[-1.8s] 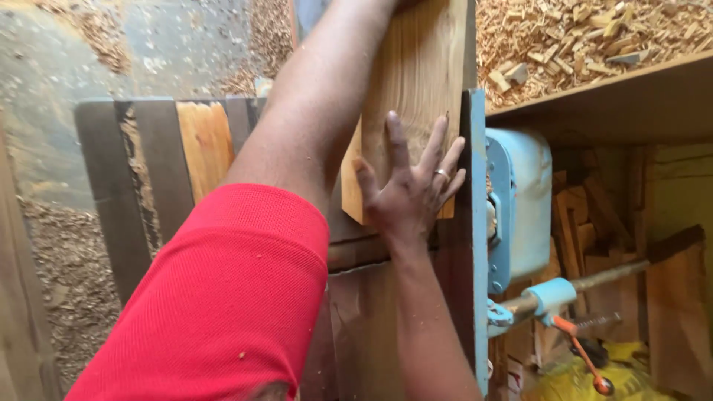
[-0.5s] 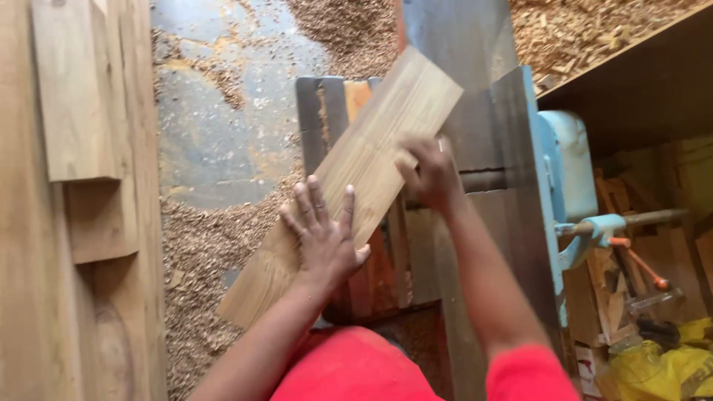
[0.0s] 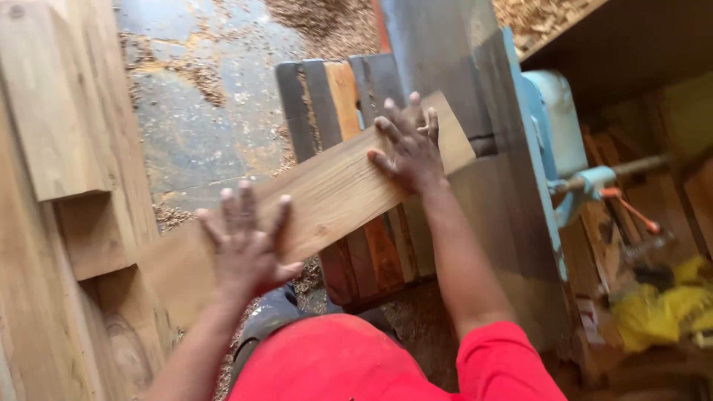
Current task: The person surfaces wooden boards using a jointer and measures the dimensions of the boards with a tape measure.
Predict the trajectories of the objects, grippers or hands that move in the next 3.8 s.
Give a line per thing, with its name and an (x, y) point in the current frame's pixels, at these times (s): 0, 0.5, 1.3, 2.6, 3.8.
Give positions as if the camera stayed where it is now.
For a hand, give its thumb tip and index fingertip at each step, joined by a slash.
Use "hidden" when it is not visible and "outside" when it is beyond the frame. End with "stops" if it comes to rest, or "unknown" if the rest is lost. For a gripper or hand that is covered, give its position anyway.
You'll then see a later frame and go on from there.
thick wooden board: (312, 206) (295, 228) (506, 322) (502, 261) (477, 202)
left hand: (304, 265)/(284, 196) (270, 275)/(318, 213) (479, 346)/(505, 333) (516, 250)/(508, 218) (486, 174)/(469, 146)
right hand: (370, 153)/(380, 119) (387, 331)/(404, 272) outside (532, 383)/(547, 341) (508, 314)/(521, 274)

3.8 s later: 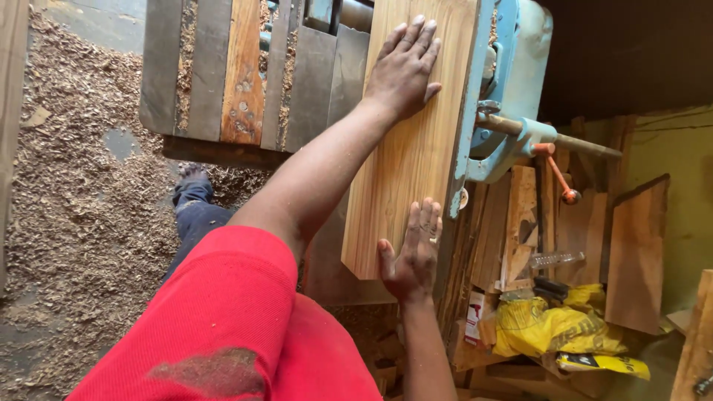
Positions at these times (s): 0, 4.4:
thick wooden board: (410, 100) outside
left hand: (439, 84)/(435, 35) outside
right hand: (382, 238)/(419, 204) outside

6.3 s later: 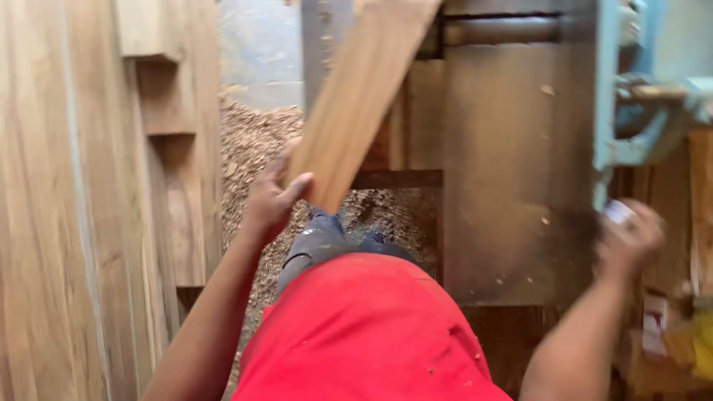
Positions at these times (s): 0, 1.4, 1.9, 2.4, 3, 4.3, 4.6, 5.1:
thick wooden board: (373, 56) (353, 78) (354, 77) (356, 77) (357, 77) (374, 41) (329, 114) (324, 174)
small tape measure: (618, 215) (441, 192) (445, 190) (452, 192) (454, 191) (534, 147) (572, 100) (540, 89)
left hand: (307, 175)/(295, 140) (302, 121)/(287, 137) (304, 116)/(295, 117) (300, 111)/(299, 115) (309, 115)/(296, 129) (322, 207)/(327, 145) (245, 281)/(233, 215) (236, 299)/(210, 269)
right hand: (608, 223)/(619, 212) (451, 212)/(453, 200) (452, 207)/(455, 198) (455, 208)/(457, 198) (451, 204)/(453, 199) (516, 154)/(519, 140) (544, 108)/(546, 95) (514, 101)/(516, 88)

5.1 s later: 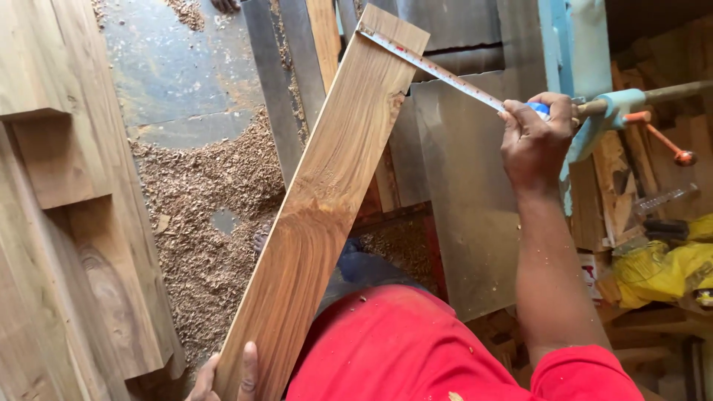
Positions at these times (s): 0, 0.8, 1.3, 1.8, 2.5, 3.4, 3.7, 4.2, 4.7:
thick wooden board: (317, 206) (310, 201) (314, 129) (300, 97) (332, 112) (373, 173) (419, 213) (443, 259) (484, 298)
small tape measure: (538, 111) hidden hidden (545, 186) hidden hidden hidden hidden hidden
left hand: (264, 365)/(223, 342) (256, 360)/(227, 336) (293, 305)/(258, 255) (271, 284)/(233, 245) (317, 271)/(270, 216) (331, 306)/(355, 300) (395, 323)/(384, 318) (454, 350)/(436, 350) (479, 266)/(445, 243)
right hand: (505, 119)/(508, 108) (566, 149)/(572, 140) (526, 179)/(533, 179) (441, 123)/(486, 97) (420, 238)/(455, 216) (421, 334)/(396, 312) (488, 390)/(482, 356) (514, 376)/(496, 358) outside/(531, 389)

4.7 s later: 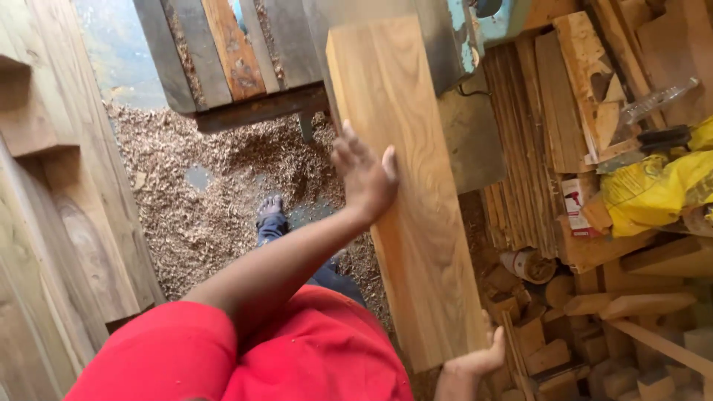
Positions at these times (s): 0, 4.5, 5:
thick wooden board: (410, 195) outside outside
right hand: (505, 326)/(485, 307) (379, 31)/outside (367, 20)/outside

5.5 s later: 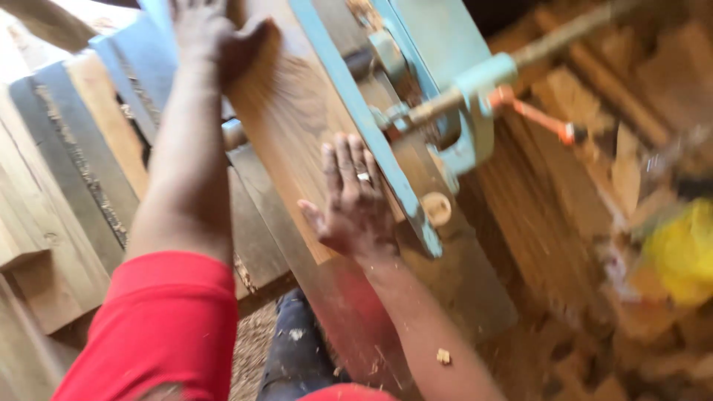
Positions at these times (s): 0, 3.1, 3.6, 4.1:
thick wooden board: (278, 84) outside (186, 94) (197, 231)
right hand: (303, 202)/(331, 142) (198, 116)/(213, 57) (195, 271)/(194, 234) (362, 348)/(368, 321)

